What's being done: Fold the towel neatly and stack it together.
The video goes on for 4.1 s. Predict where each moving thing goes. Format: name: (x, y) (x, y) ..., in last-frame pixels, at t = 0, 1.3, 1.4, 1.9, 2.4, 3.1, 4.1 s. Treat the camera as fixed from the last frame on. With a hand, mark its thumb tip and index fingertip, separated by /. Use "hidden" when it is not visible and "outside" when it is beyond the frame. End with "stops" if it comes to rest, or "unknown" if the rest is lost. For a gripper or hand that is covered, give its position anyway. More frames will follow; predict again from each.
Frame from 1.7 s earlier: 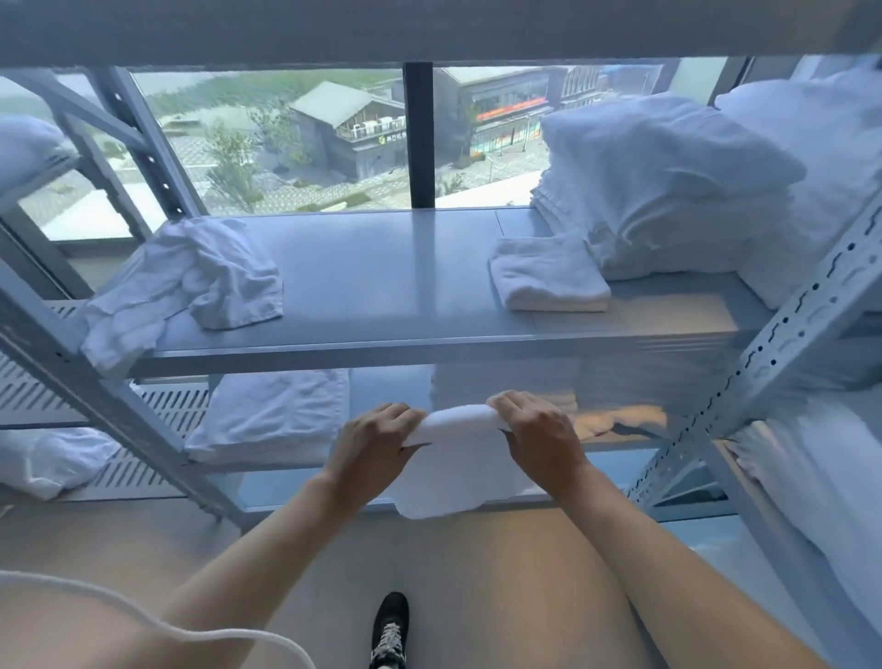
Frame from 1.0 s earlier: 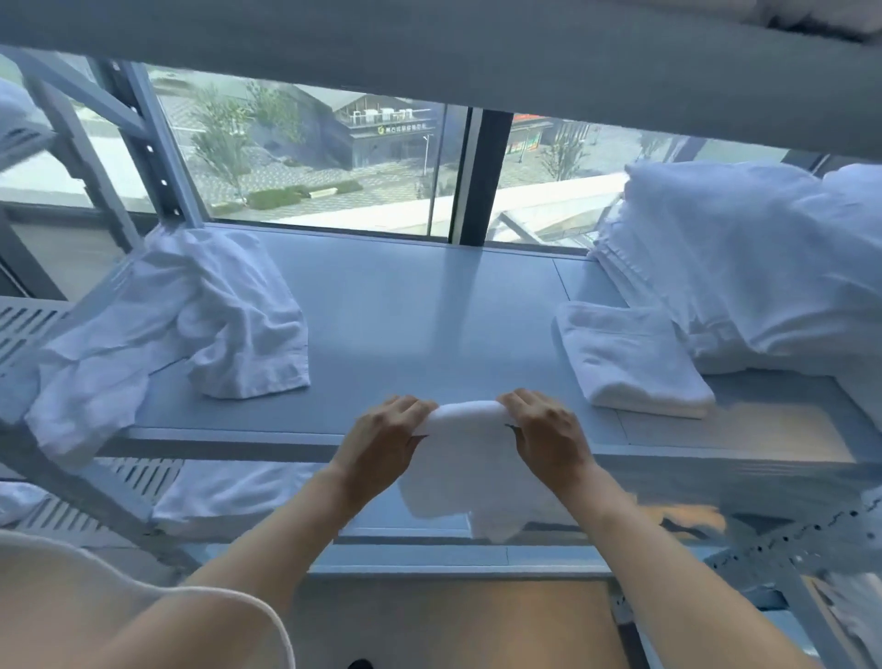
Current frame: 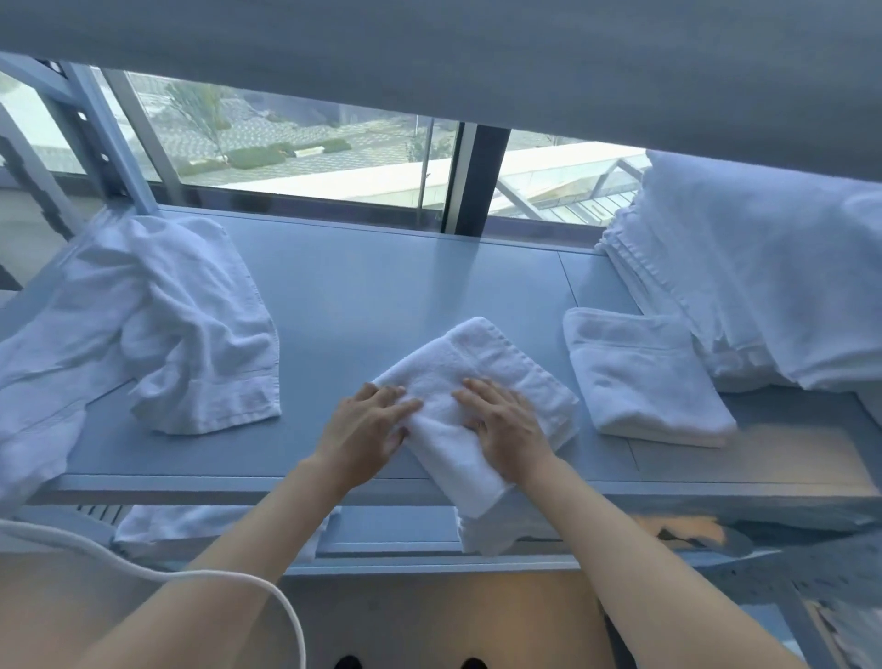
small folded white towel: (471, 408) (517, 410) (540, 412) (813, 386) outside outside (852, 343)
left hand: (401, 428)/(416, 400) (430, 424)/(410, 381) (430, 428)/(416, 384) (479, 408)/(473, 357) (621, 389)/(605, 348) (590, 366)/(575, 318) (632, 387)/(602, 345)
right hand: (474, 419)/(457, 393) (491, 418)/(534, 393) (496, 417)/(529, 398) (563, 394)/(581, 349) (682, 395)/(697, 363) (667, 358)/(684, 318) (651, 375)/(647, 345)

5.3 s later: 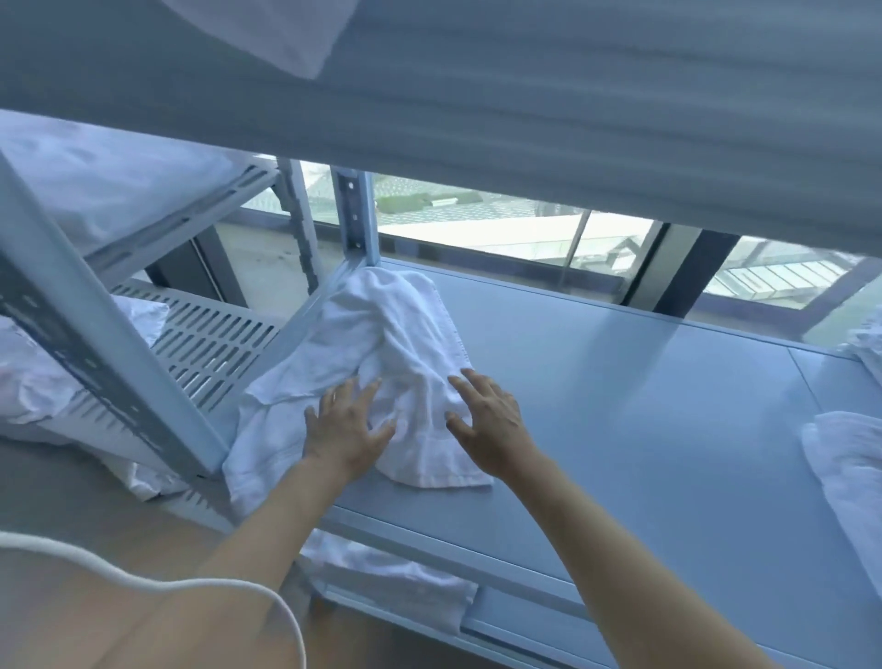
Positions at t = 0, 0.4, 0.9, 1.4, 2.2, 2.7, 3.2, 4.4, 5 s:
white terry hand towel: (365, 379) (377, 389) (491, 407) (504, 418) (516, 480) (518, 492) (507, 506) (507, 524) (523, 538)
left hand: (395, 417)/(377, 380) (392, 443)/(376, 405) (486, 482)/(481, 432) (522, 531)/(512, 501) (533, 470)/(538, 426) (550, 497)/(515, 455) (555, 468)/(539, 439) (473, 474)/(489, 432) (506, 505)/(484, 463)
right hand: (450, 412)/(453, 374) (429, 452)/(424, 414) (611, 500)/(594, 454) (613, 448)/(614, 408) (582, 527)/(573, 469) (676, 459)/(674, 419) (577, 484)/(576, 441) (693, 551)/(676, 502) (627, 510)/(610, 472)

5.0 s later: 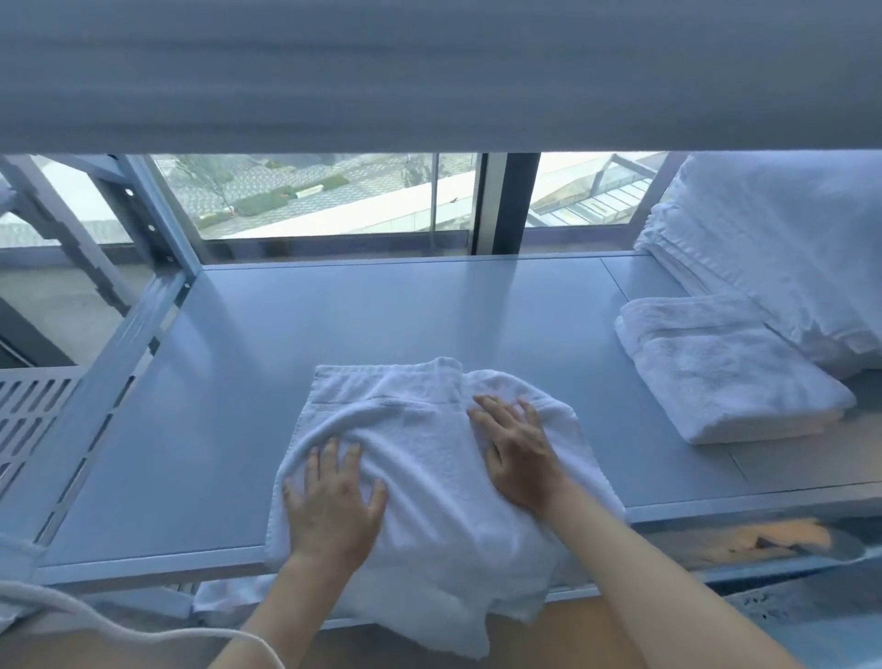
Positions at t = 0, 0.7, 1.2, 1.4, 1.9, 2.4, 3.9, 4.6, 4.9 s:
white terry hand towel: (434, 497) (440, 498) (438, 506) (440, 499) (444, 495) (432, 495) (431, 455) (434, 432) (439, 433)
left hand: (380, 478)/(353, 446) (424, 467)/(413, 422) (423, 469)/(412, 423) (421, 467)/(411, 421) (420, 467)/(411, 423) (348, 488)/(335, 440) (352, 491)/(343, 444) (362, 395)/(352, 363) (366, 393)/(352, 363)
right hand: (490, 440)/(471, 412) (513, 419)/(511, 423) (498, 465)/(494, 428) (527, 411)/(532, 383) (492, 449)/(492, 408) (531, 457)/(525, 414) (510, 456)/(506, 411) (497, 389)/(497, 357) (490, 452)/(484, 413)

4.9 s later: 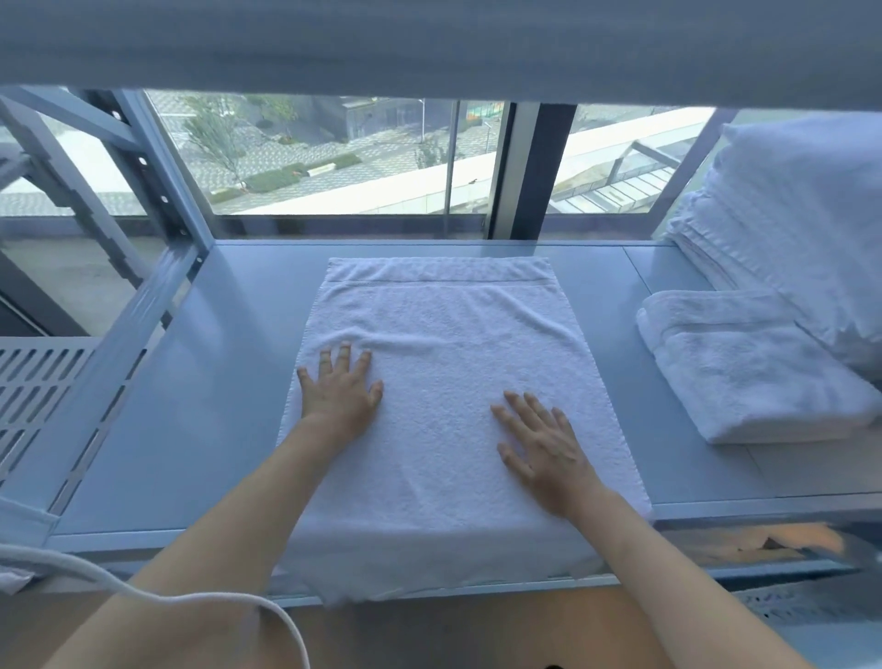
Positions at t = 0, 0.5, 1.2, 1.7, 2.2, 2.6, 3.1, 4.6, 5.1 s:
white terry hand towel: (452, 421) (448, 424) (446, 421) (449, 420) (451, 424) (481, 450) outside outside (533, 537)
left hand: (379, 377)/(366, 345) (396, 470)/(389, 422) (400, 472)/(393, 425) (367, 507)/(356, 458) (350, 538)/(353, 484) (339, 554)/(352, 535) outside (297, 664)/(322, 652) (311, 500)/(326, 482)
right hand: (503, 442)/(498, 402) (504, 439)/(498, 398) (428, 491)/(416, 447) (529, 485)/(519, 438) (561, 526)/(551, 463) (592, 510)/(577, 487) outside (811, 575)/(770, 551) (710, 445)/(698, 437)

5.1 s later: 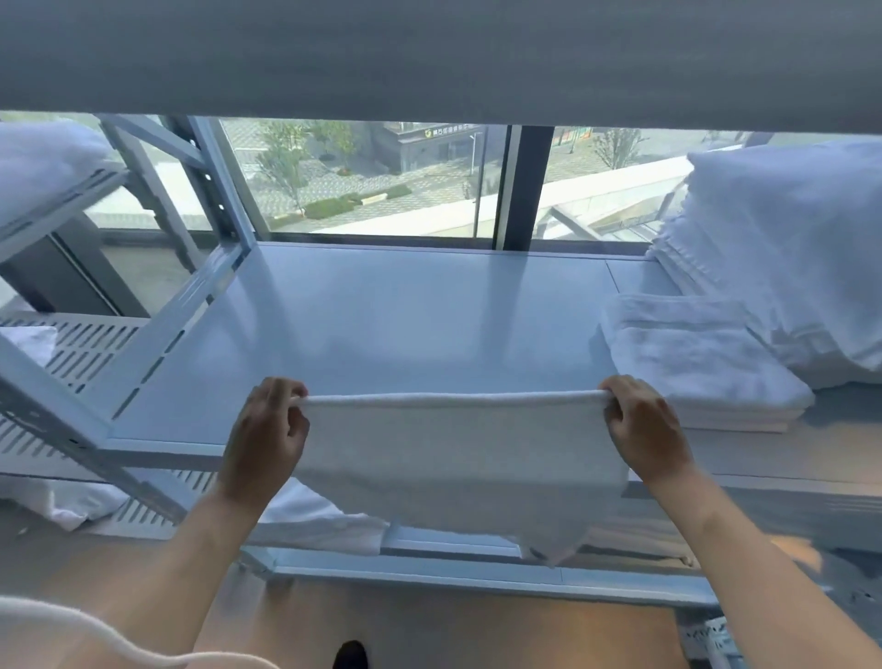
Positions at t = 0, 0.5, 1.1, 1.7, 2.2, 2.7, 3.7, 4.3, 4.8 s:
white terry hand towel: (455, 462) (427, 436) (452, 436) (448, 435) (446, 411) (449, 391) (450, 361) (448, 360) (445, 355)
left hand: (289, 415)/(299, 399) (311, 353)/(321, 347) (407, 424)/(402, 394) (427, 438)/(417, 401) (432, 388)/(421, 357) (420, 384)/(420, 363) (408, 375)/(407, 350) (431, 429)/(434, 406) (356, 418)/(385, 391)
right hand: (621, 410)/(608, 401) (587, 376)/(574, 370) (584, 396)/(569, 378) (500, 441)/(498, 411) (498, 394)/(499, 361) (501, 392)/(503, 359) (513, 370)/(513, 343) (495, 429)/(474, 404) (567, 418)/(530, 391)

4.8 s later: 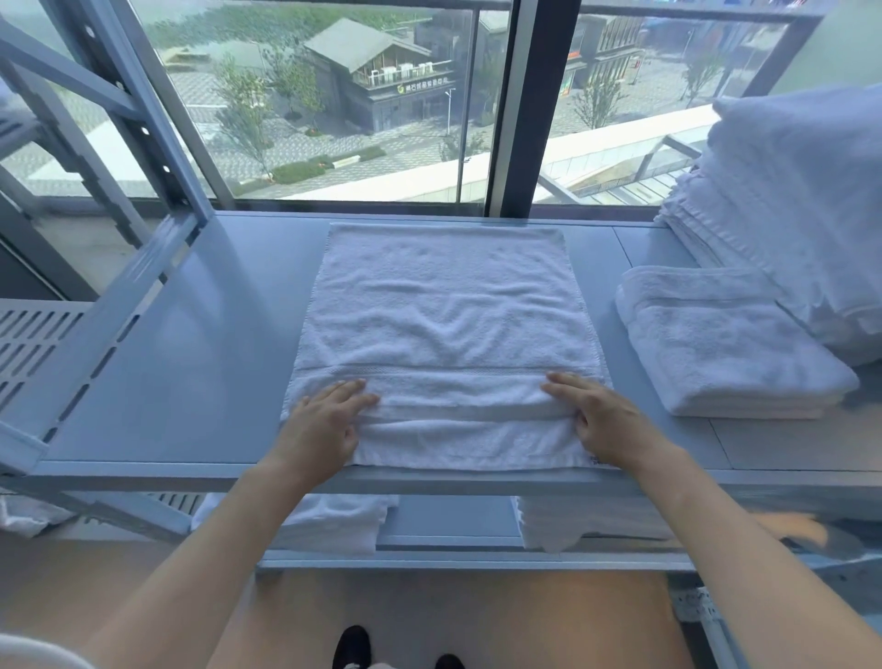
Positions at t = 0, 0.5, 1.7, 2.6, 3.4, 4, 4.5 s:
white terry hand towel: (446, 345) (449, 338) (451, 334) (455, 326) (459, 342) (438, 381) (431, 379)
left hand: (346, 424)/(378, 390) (437, 406)/(434, 408) (318, 399)/(330, 387) (319, 413)/(329, 407) (429, 398)/(420, 359) (451, 405)/(440, 366) (445, 411)/(438, 370)
right hand: (589, 413)/(544, 382) (474, 413)/(466, 410) (602, 393)/(585, 380) (637, 414)/(611, 394) (457, 376)/(459, 339) (500, 416)/(514, 378) (546, 298)/(553, 276)

